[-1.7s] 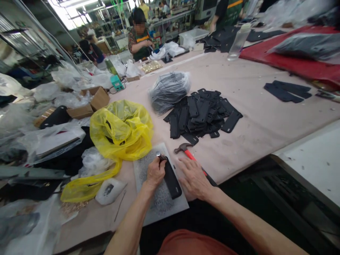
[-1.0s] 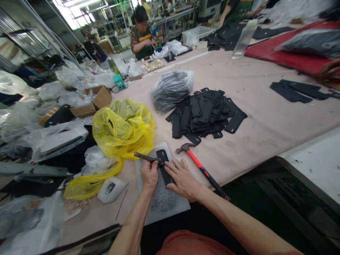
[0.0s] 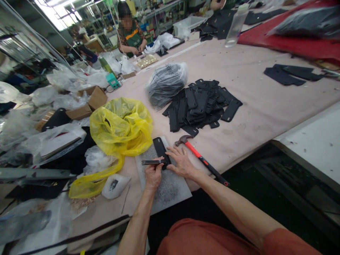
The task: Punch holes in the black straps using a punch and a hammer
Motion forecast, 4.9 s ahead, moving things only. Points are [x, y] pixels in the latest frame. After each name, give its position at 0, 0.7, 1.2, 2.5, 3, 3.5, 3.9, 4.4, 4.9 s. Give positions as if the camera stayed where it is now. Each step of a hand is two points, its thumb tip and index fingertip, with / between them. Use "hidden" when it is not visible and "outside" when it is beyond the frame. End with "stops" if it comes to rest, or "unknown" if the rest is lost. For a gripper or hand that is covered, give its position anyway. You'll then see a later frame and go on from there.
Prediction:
red-handled claw hammer: [199, 157] [199, 157] [192, 146] [195, 146] [193, 150] [192, 148] [199, 157] stops
metal hole punch: [152, 162] [155, 163] [160, 161] [165, 157] [163, 158] [160, 159] [155, 159] [142, 163] [136, 168]
left hand: [161, 163]/[162, 159] [163, 163]/[165, 159] [164, 163]/[166, 159] [164, 164]/[166, 162] [165, 163]/[166, 162] [163, 163]/[165, 159] [161, 161]/[162, 158] [151, 163]/[152, 161] [144, 168]/[146, 167]
right hand: [168, 166]/[165, 154] [169, 166]/[167, 152] [190, 159]/[188, 150] [204, 166]/[209, 170] [203, 165]/[212, 170] [187, 164]/[184, 155] [172, 167]/[168, 160] [170, 167]/[168, 159] [168, 165]/[168, 151]

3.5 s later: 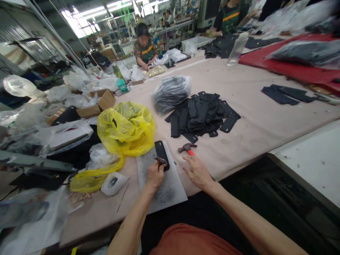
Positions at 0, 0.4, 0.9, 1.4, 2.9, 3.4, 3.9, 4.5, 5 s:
red-handled claw hammer: [192, 154] [197, 162] stops
metal hole punch: [160, 161] [156, 160] [143, 162] [137, 166] hidden [140, 166] [133, 169] [101, 225] outside
thin metal rod: [122, 198] [122, 198] [122, 198] [122, 198] [122, 198] [122, 198] [122, 198] [122, 198] [118, 206]
left hand: [163, 164]/[165, 161] [161, 162]/[163, 160] [152, 163]/[153, 162] [145, 167]/[146, 166] unknown
right hand: [186, 167]/[183, 158] [171, 169]/[168, 162] [169, 169]/[168, 161] [167, 167]/[169, 154] [189, 126]/[183, 122] [189, 133]/[185, 130] [153, 166]/[151, 164] [135, 193]/[133, 192] [123, 206]/[121, 207]

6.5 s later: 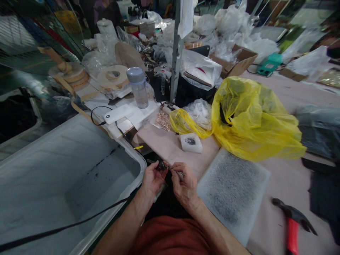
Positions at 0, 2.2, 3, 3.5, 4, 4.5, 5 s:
metal hole punch: [161, 166] hidden hidden [155, 171] [163, 172] [156, 171] [153, 174]
thin metal rod: [174, 171] hidden hidden [174, 173] [179, 179] [179, 172] [189, 175]

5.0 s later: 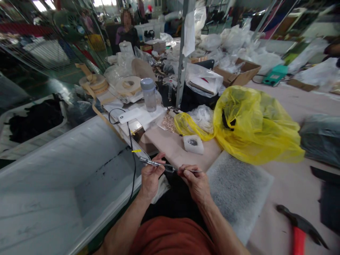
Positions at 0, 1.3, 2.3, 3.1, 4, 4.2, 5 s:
metal hole punch: [158, 164] [177, 157] [198, 135] [203, 130] [200, 135] [209, 133] [199, 138]
left hand: [164, 166]/[164, 163] [184, 162]/[183, 157] [191, 150]/[188, 136] stops
right hand: [186, 171]/[187, 171] [202, 155]/[202, 152] [201, 133]/[199, 135] [200, 131]/[199, 132] [202, 132]/[201, 135] [205, 132]/[203, 133] [197, 136]/[195, 137]

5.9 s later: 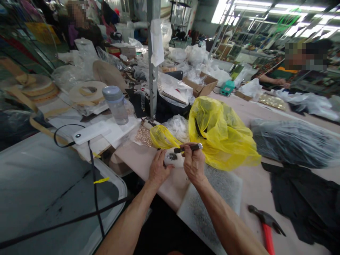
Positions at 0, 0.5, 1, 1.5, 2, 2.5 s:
metal hole punch: [188, 148] [184, 149] [179, 151] [194, 152] [231, 198] [258, 233]
left hand: [170, 165]/[166, 150] [170, 165]/[166, 150] [170, 165]/[166, 150] [170, 165]/[166, 150] [199, 184]/[197, 176] outside/[258, 243]
right hand: [183, 149]/[180, 149] [182, 146]/[180, 147] [180, 147]/[178, 150] [195, 149]/[188, 151] [239, 189]/[224, 193] [258, 215]/[252, 227]

